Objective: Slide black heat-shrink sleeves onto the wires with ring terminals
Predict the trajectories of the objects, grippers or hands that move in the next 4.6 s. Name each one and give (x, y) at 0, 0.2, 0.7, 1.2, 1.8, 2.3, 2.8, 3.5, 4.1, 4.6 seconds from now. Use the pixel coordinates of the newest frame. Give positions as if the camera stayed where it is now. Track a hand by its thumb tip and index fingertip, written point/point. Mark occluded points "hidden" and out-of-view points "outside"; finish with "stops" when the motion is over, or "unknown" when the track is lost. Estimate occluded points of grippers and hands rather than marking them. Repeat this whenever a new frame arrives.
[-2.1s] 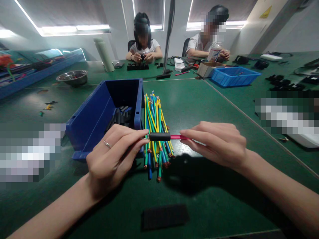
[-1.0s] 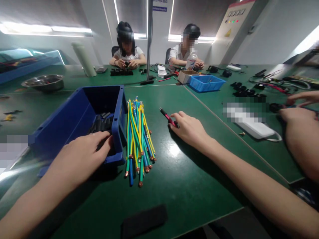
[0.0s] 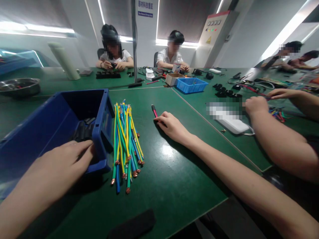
red wire with black sleeve: (156, 116) (155, 115) (156, 113) (154, 112) (151, 110) (159, 108) (166, 107) stops
left hand: (87, 150)/(93, 148) (86, 156)/(89, 155) unknown
right hand: (158, 123)/(154, 121) (158, 122)/(154, 120) (158, 122)/(154, 118) (155, 123)/(153, 117) (153, 124)/(152, 116) (160, 118)/(161, 113) (168, 113)/(168, 110) (169, 115)/(170, 110) (143, 143)/(135, 129) (142, 143)/(132, 137)

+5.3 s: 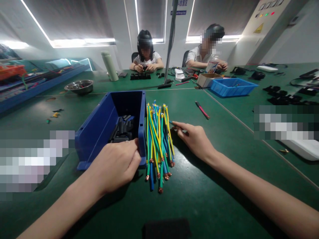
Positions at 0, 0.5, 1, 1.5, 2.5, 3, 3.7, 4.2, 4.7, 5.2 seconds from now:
blue wire with ring terminal: hidden (177, 118) (183, 118) (186, 126) (190, 136) (176, 150) (177, 151) (173, 156) stops
black heat-shrink sleeve: hidden hidden hidden hidden hidden (150, 152) (150, 151) (153, 158) stops
left hand: (138, 150)/(135, 160) (137, 150)/(135, 159) (138, 150)/(134, 161) (135, 147)/(132, 155) (142, 149)/(152, 135) (147, 156)/(158, 140) (149, 156)/(155, 139) (154, 162)/(161, 152) (155, 165)/(162, 156) (156, 164)/(161, 155)
right hand: (177, 130)/(170, 125) (181, 122)/(178, 123) (188, 122)/(185, 119) (185, 127)/(182, 129) (182, 136)/(178, 136) (176, 152)/(169, 143) (175, 153)/(172, 147) (175, 157)/(169, 149) (178, 156)/(169, 148) (175, 160)/(169, 150)

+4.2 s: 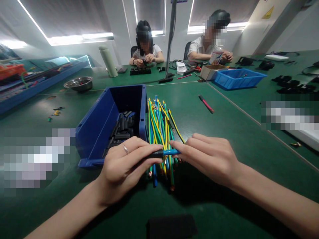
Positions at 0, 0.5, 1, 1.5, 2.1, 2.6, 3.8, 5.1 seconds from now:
blue wire with ring terminal: (177, 152) (178, 153) (177, 153) (181, 145) (180, 154) (179, 156) (184, 155) (180, 151)
black heat-shrink sleeve: (155, 155) (155, 155) (155, 154) (164, 146) (165, 155) (166, 157) (169, 154) (168, 151)
left hand: (156, 158)/(164, 148) (158, 162)/(164, 152) (158, 161)/(164, 151) (155, 154)/(155, 142) (157, 159)/(160, 152) (159, 162)/(164, 154) (157, 160)/(162, 153) (153, 157)/(158, 149)
right hand: (178, 153)/(172, 145) (182, 152)/(172, 144) (179, 156)/(172, 146) (183, 150)/(177, 141) (181, 155)/(171, 143) (176, 159)/(169, 146) (177, 157)/(172, 149) (178, 154)/(171, 144)

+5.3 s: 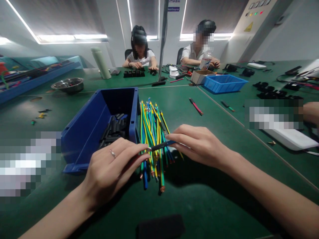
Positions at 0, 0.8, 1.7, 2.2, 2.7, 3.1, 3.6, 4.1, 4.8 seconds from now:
red wire with black sleeve: (196, 107) (196, 107) (196, 107) (196, 107) (198, 106) (197, 106) hidden hidden (204, 106)
blue wire with ring terminal: (172, 142) (193, 130) (189, 108) (196, 107) (195, 108) (193, 106) (194, 107) (197, 105) (202, 107)
black heat-shrink sleeve: (159, 146) (188, 118) (186, 101) (191, 101) (191, 101) (190, 101) (190, 100) (193, 99) (196, 100)
left hand: (143, 158)/(147, 147) (140, 156)/(148, 148) (139, 157)/(148, 149) (139, 158)/(147, 149) (140, 157)/(148, 149) (140, 157)/(148, 149) (140, 159)/(147, 150) (142, 159)/(148, 152) (128, 141)/(127, 142)
right hand: (173, 144)/(167, 139) (195, 148)/(188, 129) (190, 116)/(187, 113) (204, 108)/(203, 107) (200, 105)/(196, 103) (192, 110)/(191, 102) (196, 111)/(192, 103) (199, 109)/(197, 102) (178, 128)/(172, 114)

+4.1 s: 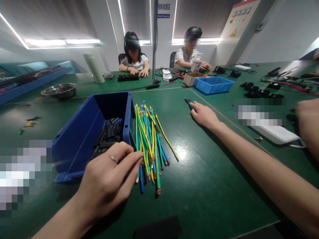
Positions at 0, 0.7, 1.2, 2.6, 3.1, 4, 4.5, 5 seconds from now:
yellow-green wire with ring terminal: (167, 137) (167, 137) (160, 141) (169, 138) (164, 144) (166, 154) (167, 151) (175, 153)
bunch of green, yellow and blue wires: (149, 143) (149, 143) (149, 143) (149, 143) (149, 143) (150, 144) (152, 145) (155, 145)
left hand: (137, 162)/(143, 155) (123, 146)/(122, 147) (121, 147)/(119, 149) (132, 156)/(136, 146) (136, 160)/(141, 149) (136, 160)/(142, 150) stops
right hand: (193, 110)/(190, 103) (173, 129)/(166, 116) (162, 157)/(155, 130) (167, 141)/(160, 127) (155, 129)/(154, 129) (160, 136)/(148, 128) (156, 136)/(154, 132) (162, 137)/(150, 131)

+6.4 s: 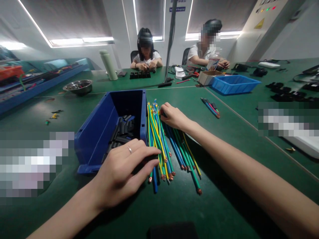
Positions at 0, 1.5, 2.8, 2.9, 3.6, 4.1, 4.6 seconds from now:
blue wire with ring terminal: hidden hidden (182, 137) (183, 140) (181, 149) (181, 153) (182, 154)
black heat-shrink sleeve: hidden hidden (147, 152) (148, 154) (148, 153) (153, 159) (161, 158)
left hand: (154, 161)/(162, 154) (153, 162)/(160, 155) (152, 157)/(154, 149) (153, 158)/(155, 150) (154, 158)/(155, 149) (157, 164)/(162, 155) (161, 169)/(158, 139)
right hand: (163, 116)/(161, 114) (161, 110)/(163, 109) (187, 138)/(188, 142) (186, 141)/(188, 146) (185, 148)/(185, 152) (184, 152)/(183, 156) (184, 154)/(183, 156)

